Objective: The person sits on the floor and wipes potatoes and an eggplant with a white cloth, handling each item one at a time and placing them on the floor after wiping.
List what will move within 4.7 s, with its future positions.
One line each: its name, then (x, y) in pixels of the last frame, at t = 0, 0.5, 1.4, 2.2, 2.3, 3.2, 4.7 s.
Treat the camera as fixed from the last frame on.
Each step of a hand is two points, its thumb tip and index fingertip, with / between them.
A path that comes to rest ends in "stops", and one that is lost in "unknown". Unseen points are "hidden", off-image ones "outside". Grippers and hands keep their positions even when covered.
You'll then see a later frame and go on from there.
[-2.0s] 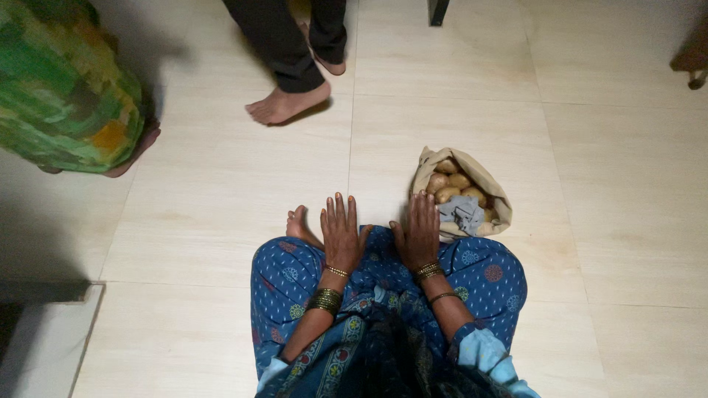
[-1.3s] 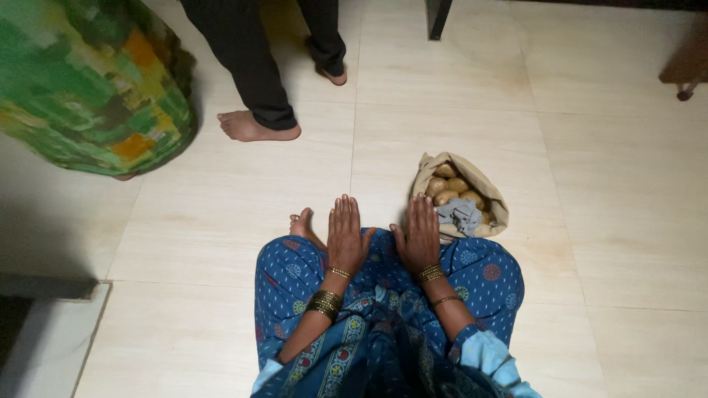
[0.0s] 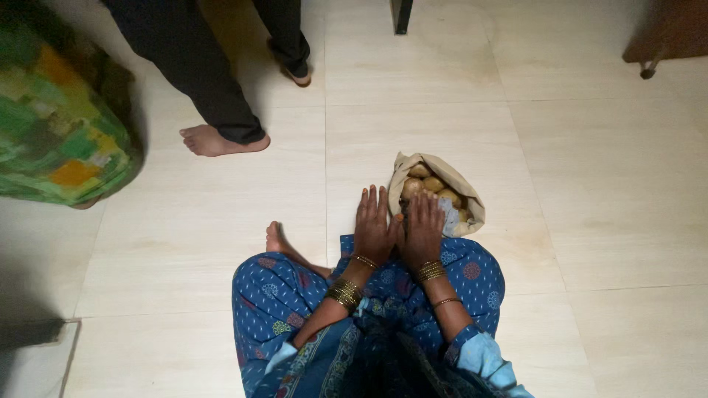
light brown potato: hidden hidden (392, 212) (331, 231) stops
small greyish-white cloth: (449, 214) (428, 201) (429, 216) (333, 252) (337, 242) stops
left hand: (399, 215)/(381, 188) (423, 201)/(423, 192) (400, 228)/(389, 197) (337, 252)/(326, 222) (342, 254)/(329, 224) (332, 243)/(330, 226) (333, 242)/(337, 230)
right hand: (396, 219)/(415, 191) (424, 208)/(431, 190) (433, 215)/(433, 193) (347, 263)/(329, 244) (351, 252)/(336, 231) (348, 246)/(349, 225) (350, 253)/(341, 234)

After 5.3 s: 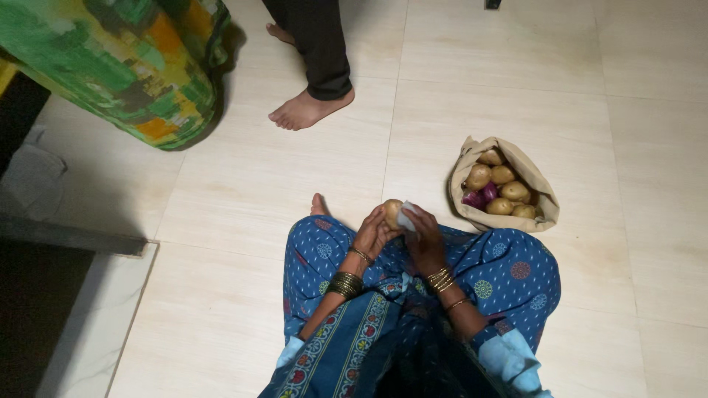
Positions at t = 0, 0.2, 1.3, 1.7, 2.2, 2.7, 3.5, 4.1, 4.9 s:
light brown potato: (393, 212) (397, 217) (396, 216) (403, 224) (396, 212) (389, 207) (399, 221) (403, 223) (389, 206)
small greyish-white cloth: (406, 218) (417, 218) (407, 217) (423, 217) (403, 218) (397, 222) (416, 219) (420, 215) (396, 223)
left hand: (384, 210)/(392, 203) (387, 211)/(393, 204) (394, 214)/(400, 203) (402, 223)/(408, 213) (387, 210)/(395, 203) (381, 206)/(390, 199) (398, 217)/(402, 204) (405, 226)/(406, 210) (384, 206)/(389, 198)
right hand: (409, 228)/(405, 209) (415, 220)/(416, 203) (405, 226)/(406, 209) (422, 215)/(422, 205) (405, 229)/(400, 210) (405, 236)/(396, 210) (415, 225)/(416, 204) (416, 219)/(417, 203) (405, 235)/(393, 216)

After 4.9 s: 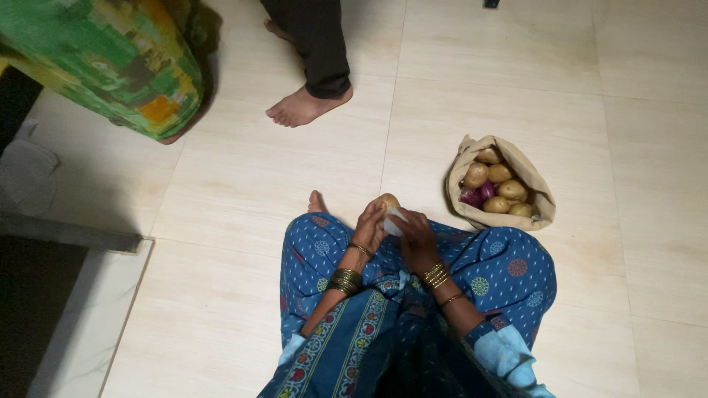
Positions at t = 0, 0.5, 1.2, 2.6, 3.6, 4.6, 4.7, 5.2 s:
light brown potato: (387, 205) (390, 206) (391, 209) (400, 218) (407, 229) (391, 208) stops
small greyish-white cloth: (394, 222) (406, 220) (407, 221) (420, 218) (422, 217) (396, 225) (401, 222) (393, 227)
left hand: (382, 205)/(387, 197) (385, 207)/(390, 197) (382, 208)/(387, 200) (393, 211)/(403, 206) (407, 228)/(410, 217) (381, 207)/(390, 200) stops
right hand: (403, 234)/(391, 215) (406, 226)/(403, 209) (406, 226)/(405, 210) (418, 215)/(418, 202) (420, 218)/(419, 206) (400, 237)/(392, 219) (403, 231)/(397, 215) (400, 237)/(393, 212)

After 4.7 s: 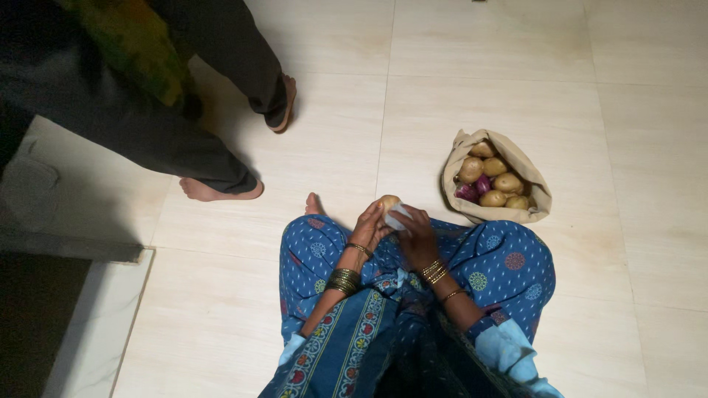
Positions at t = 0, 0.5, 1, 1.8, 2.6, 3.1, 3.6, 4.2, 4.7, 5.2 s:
light brown potato: (389, 206) (385, 205) (390, 216) (389, 214) (395, 219) (388, 205) (387, 204) (393, 203) (392, 206) (396, 212)
right hand: (399, 227)/(392, 211) (396, 233)/(388, 208) (406, 215)/(408, 200) (400, 222)/(401, 205) (412, 218)/(407, 200) (397, 234)/(386, 216) (400, 222)/(401, 209) (401, 224)/(399, 209) (400, 225)/(398, 211) (409, 221)/(405, 207)

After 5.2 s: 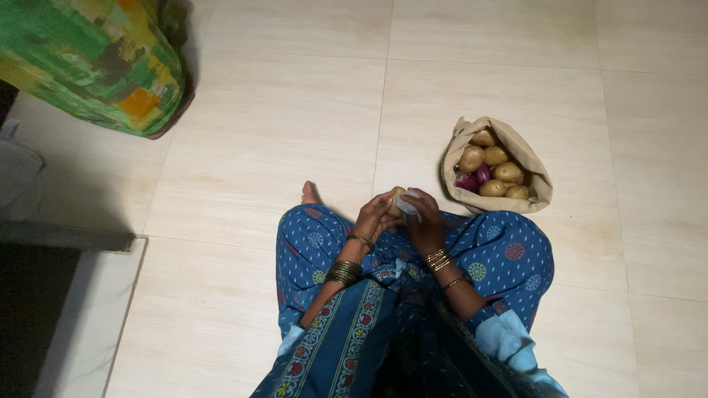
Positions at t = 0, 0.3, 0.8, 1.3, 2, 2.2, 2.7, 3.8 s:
light brown potato: (396, 201) (386, 190) (387, 190) (394, 199) (393, 212) (398, 216) (392, 198) (384, 198)
small greyish-white cloth: (408, 205) (390, 211) (399, 209) (411, 206) (409, 205) (417, 207) (398, 210) (399, 213)
left hand: (391, 199)/(396, 194) (382, 194)/(386, 187) (381, 193)/(384, 186) (386, 200)/(390, 192) (391, 207)/(401, 196) (398, 210)/(406, 202) (383, 198)/(390, 191) (376, 192)/(386, 187)
right hand: (409, 210)/(405, 196) (399, 224)/(386, 206) (401, 217)/(396, 203) (410, 206)/(408, 194) (408, 212)/(405, 197) (414, 203)/(412, 193) (404, 217)/(396, 202) (396, 216)/(394, 204)

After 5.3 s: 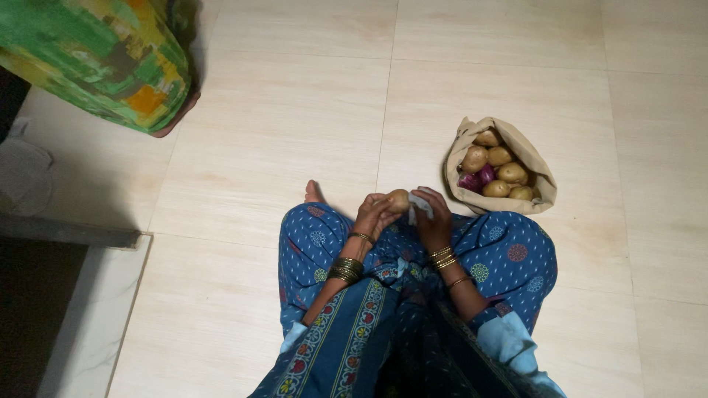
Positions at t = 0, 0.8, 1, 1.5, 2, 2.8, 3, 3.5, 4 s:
small greyish-white cloth: (418, 206) (414, 202) (396, 210) (404, 204) (417, 203) (400, 209) (402, 206) (397, 209) (420, 205)
left hand: (390, 198)/(386, 194) (393, 203)/(392, 194) (380, 195)/(388, 186) (390, 195)/(400, 190) (396, 203)/(403, 198) (377, 193)/(386, 189) (389, 194)/(398, 193) (380, 190)/(394, 191) (391, 200)/(401, 199)
right hand: (417, 204)/(415, 192) (416, 207)/(411, 193) (398, 221)/(390, 206) (405, 215)/(399, 199) (419, 205)/(413, 190) (406, 219)/(394, 202) (407, 218)/(397, 200) (401, 219)/(392, 205) (416, 200)/(418, 190)

